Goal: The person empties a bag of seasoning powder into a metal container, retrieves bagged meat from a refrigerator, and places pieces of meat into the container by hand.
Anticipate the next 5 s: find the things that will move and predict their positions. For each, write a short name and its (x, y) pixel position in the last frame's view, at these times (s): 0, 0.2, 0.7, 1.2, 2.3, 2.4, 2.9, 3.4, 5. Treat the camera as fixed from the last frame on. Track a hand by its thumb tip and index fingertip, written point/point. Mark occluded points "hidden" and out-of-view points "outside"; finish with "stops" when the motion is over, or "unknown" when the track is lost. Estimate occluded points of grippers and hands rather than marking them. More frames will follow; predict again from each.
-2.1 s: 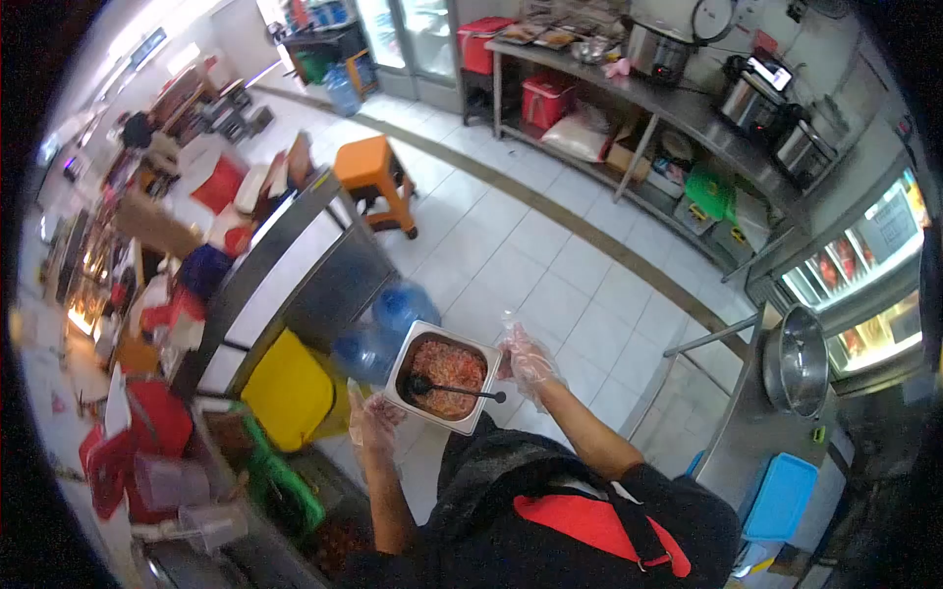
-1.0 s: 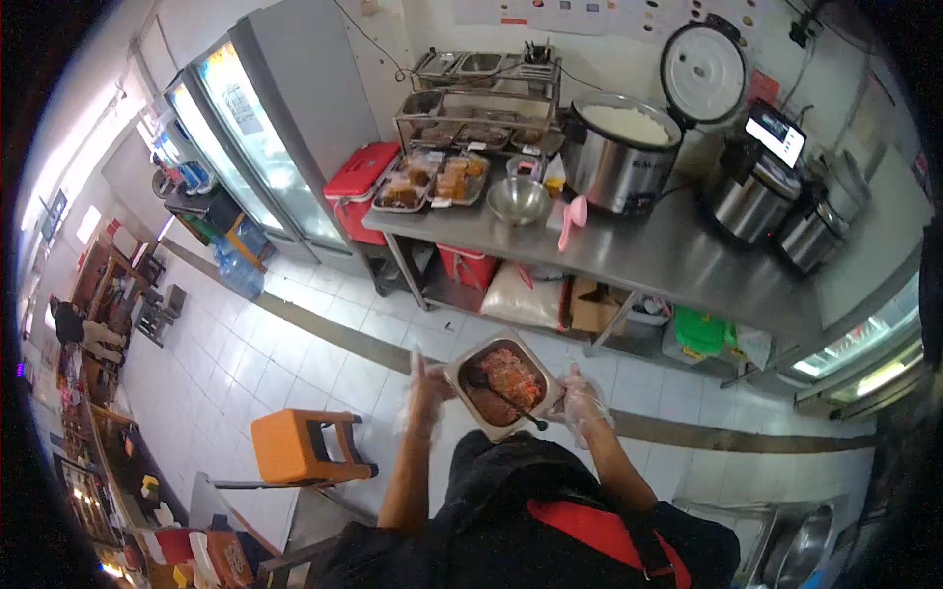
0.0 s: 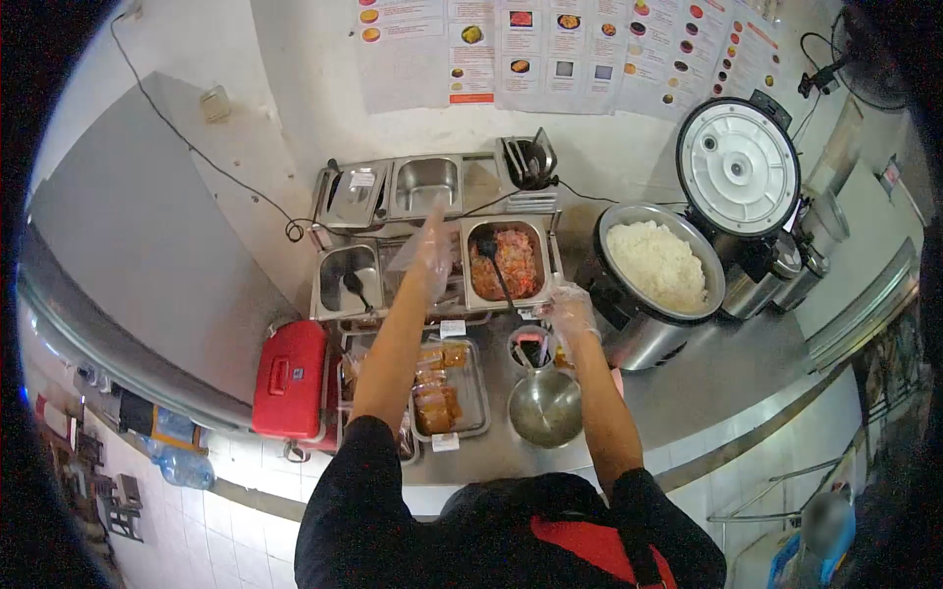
left hand: (439, 204)/(463, 218) (443, 211)/(462, 228) (423, 225)/(453, 249) (429, 240)/(443, 253) (799, 433)/(790, 431) (802, 420)/(793, 423) (852, 379)/(846, 389) (815, 377)/(802, 385) (855, 488)/(849, 488)
right hand: (538, 296)/(546, 284) (541, 295)/(555, 283) (531, 289)/(530, 292) (531, 276)/(539, 281) (773, 481)/(768, 482) (795, 467)/(791, 468) (839, 432)/(835, 438) (865, 411)/(862, 416) (862, 519)/(857, 521)

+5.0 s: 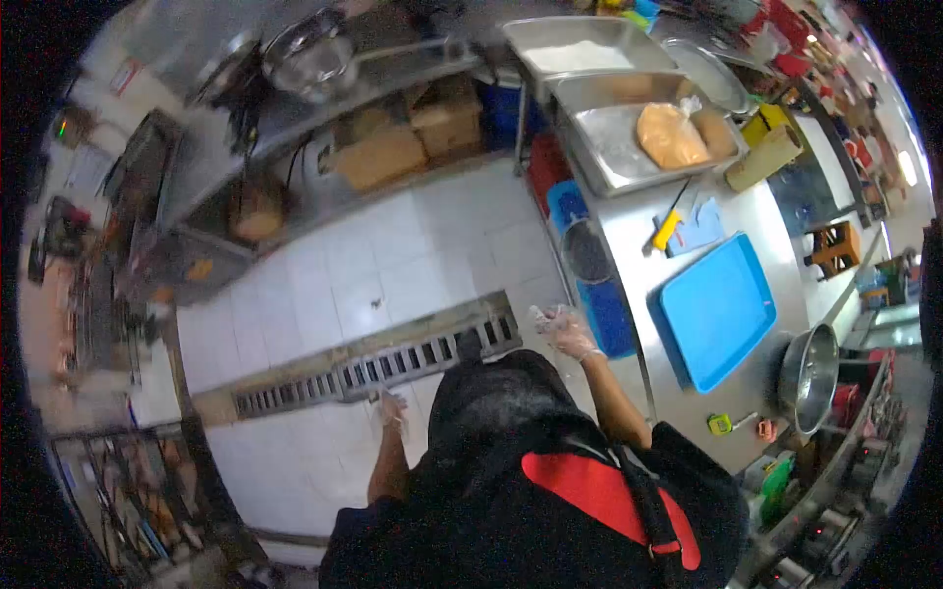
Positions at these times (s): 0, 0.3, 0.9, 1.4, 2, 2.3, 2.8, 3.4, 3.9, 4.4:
clear plastic bag of orange seasoning powder: (672, 134) (672, 134) (671, 135) (651, 123) (613, 144) (615, 147) (615, 140) (620, 145) (614, 154) (615, 146)
left hand: (382, 388)/(391, 389) (394, 195)/(404, 196) (563, 76)/(567, 87) (650, 91)/(655, 90) (637, 110)/(634, 118) (624, 128)/(623, 129) (629, 103)/(632, 113) (631, 116)/(631, 122) (624, 124)/(624, 132) (618, 123)/(627, 128)
right hand: (544, 316)/(544, 315) (629, 191)/(625, 200) (687, 106)/(688, 115) (671, 108)/(674, 113) (641, 123)/(639, 135) (638, 110)/(639, 121) (630, 123)/(634, 130) (634, 117)/(633, 124) (632, 129)/(631, 136) (636, 118)/(640, 118)

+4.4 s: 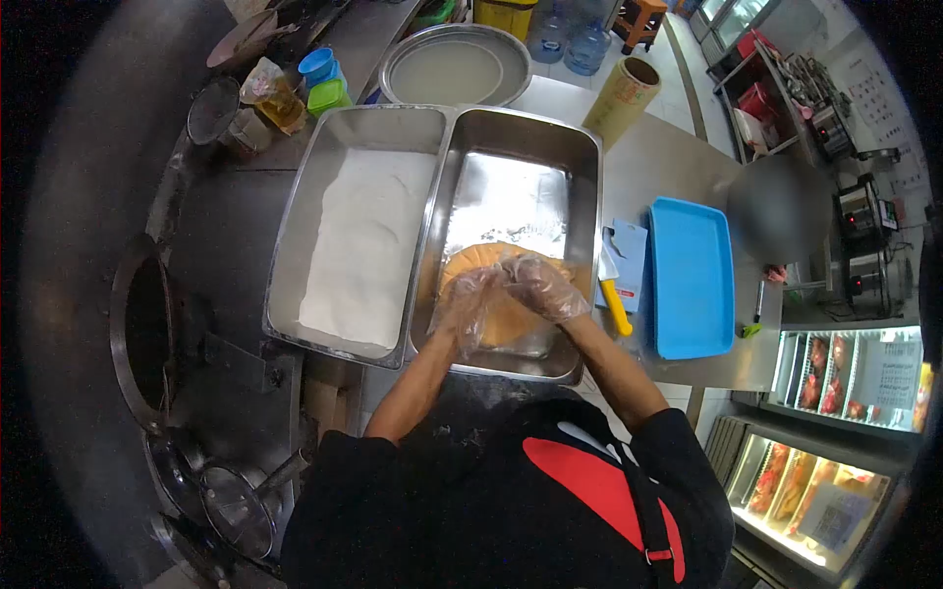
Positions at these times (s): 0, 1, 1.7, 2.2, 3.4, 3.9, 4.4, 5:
left hand: (489, 287)/(493, 270) (497, 281)/(501, 286) (506, 288)/(501, 285) (508, 290)/(502, 287) (503, 304)/(507, 295) (506, 295)/(505, 296) (508, 287)/(498, 288) (508, 295)/(503, 290)
right hand: (511, 283)/(511, 274) (516, 284)/(520, 283) (522, 266)/(524, 270) (532, 271)/(533, 279) (517, 296)/(528, 296) (534, 269)/(533, 278) (520, 278)/(526, 288) (527, 289)/(526, 292)

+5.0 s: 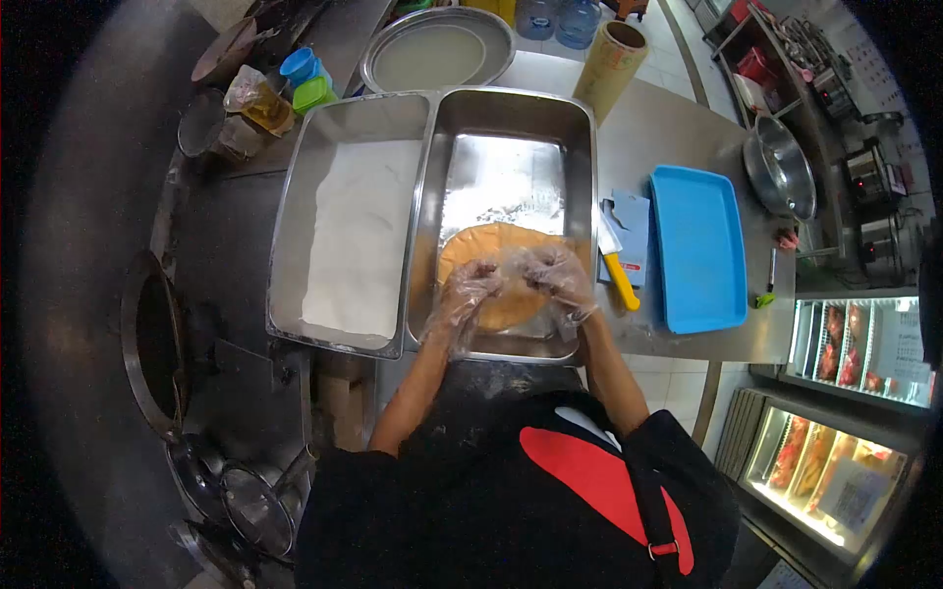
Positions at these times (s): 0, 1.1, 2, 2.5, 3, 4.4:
clear plastic bag of orange seasoning powder: (502, 275) (500, 269) (507, 281) (490, 272) (500, 261) (506, 238)
left hand: (502, 276)/(498, 271) (491, 255)/(490, 257) (508, 273)/(509, 272) (498, 263)/(482, 252) (439, 273)/(437, 256) (478, 198)/(475, 195)
right hand: (521, 269)/(521, 272) (519, 272)/(513, 260) (530, 241)/(534, 236) (516, 252)/(524, 243) (574, 234)/(578, 233) (529, 205)/(536, 200)

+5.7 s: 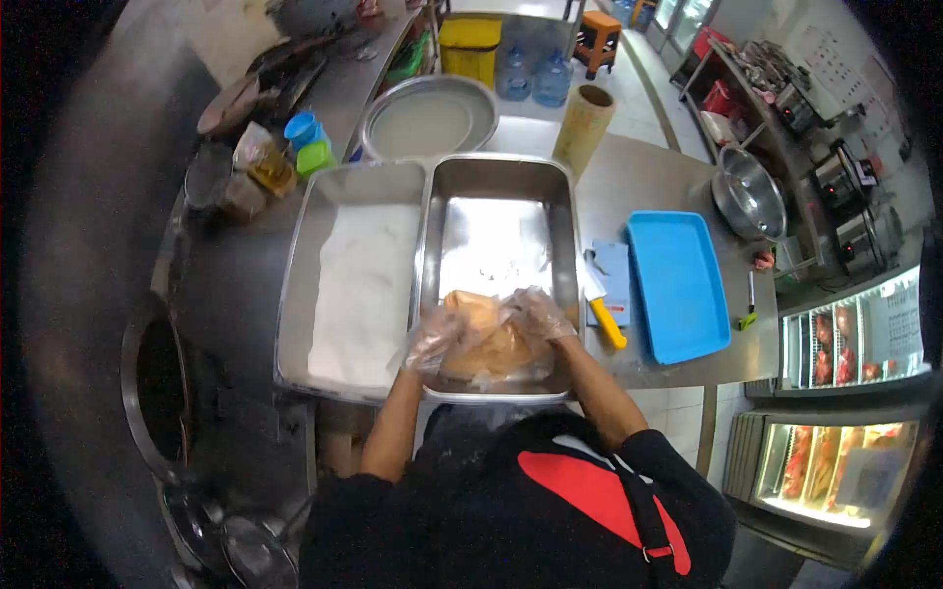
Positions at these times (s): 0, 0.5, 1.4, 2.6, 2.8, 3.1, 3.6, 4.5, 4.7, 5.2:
clear plastic bag of orange seasoning powder: (489, 336) (500, 313) (492, 304) (502, 277) (499, 281) (504, 287) (507, 278) (495, 280) (485, 265) (499, 270)
left hand: (472, 327)/(465, 328) (481, 280)/(477, 267) (438, 256)/(437, 249) (422, 247)/(413, 221) (436, 260)/(426, 239) (480, 310)/(476, 295) (472, 288)/(466, 270) (477, 298)/(471, 284) (482, 279)/(476, 265) (462, 263)/(463, 259)
right hand: (508, 307)/(506, 297) (522, 296)/(516, 287) (529, 318)/(537, 319) (579, 271)/(581, 267) (569, 256)/(567, 266) (536, 281)/(548, 279) (548, 271)/(559, 282) (508, 283)/(522, 274) (495, 282)/(502, 255) (531, 279)/(529, 268)

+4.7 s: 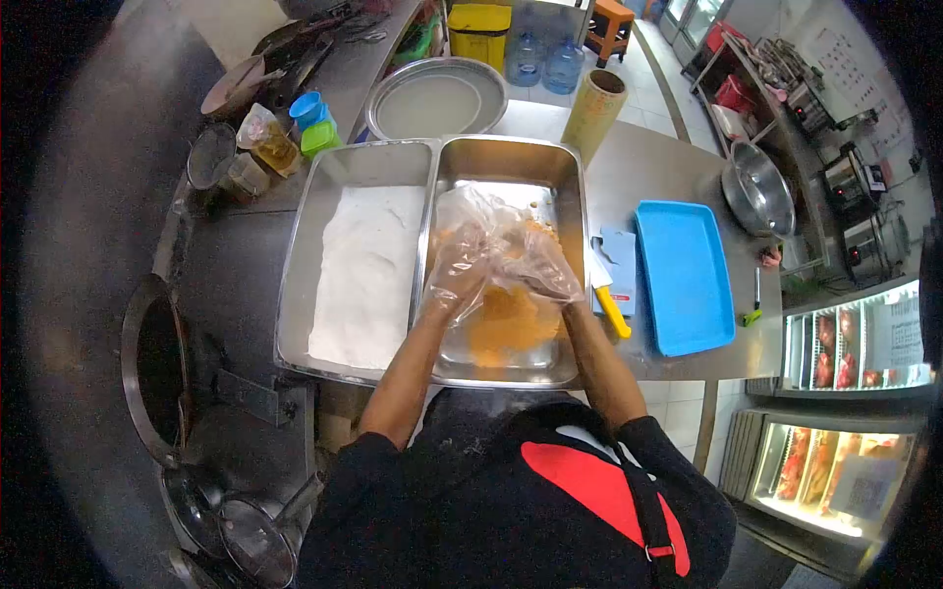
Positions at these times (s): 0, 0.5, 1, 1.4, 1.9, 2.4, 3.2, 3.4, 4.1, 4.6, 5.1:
clear plastic bag of orange seasoning powder: (491, 247) (505, 254) (513, 254) (516, 251) (526, 253) (521, 260) (502, 305) (508, 317) (528, 270) (534, 261) (507, 258)
left hand: (487, 262)/(481, 247) (467, 245)/(468, 241) (478, 215)/(480, 213) (476, 217)/(482, 208) (460, 263)/(453, 244) (457, 248)/(456, 242) (444, 272)/(448, 264) (474, 261)/(480, 251) (457, 234)/(465, 225) (431, 234)/(439, 221) (429, 247)/(434, 231)
right hand: (501, 266)/(508, 238) (538, 263)/(536, 253) (572, 263)/(575, 262) (564, 250)/(567, 248) (561, 225)/(563, 222) (579, 238)/(581, 237) (539, 299)/(526, 287) (521, 286)/(515, 273) (539, 269)/(539, 266) (541, 270)/(539, 264) (519, 250)/(518, 250)

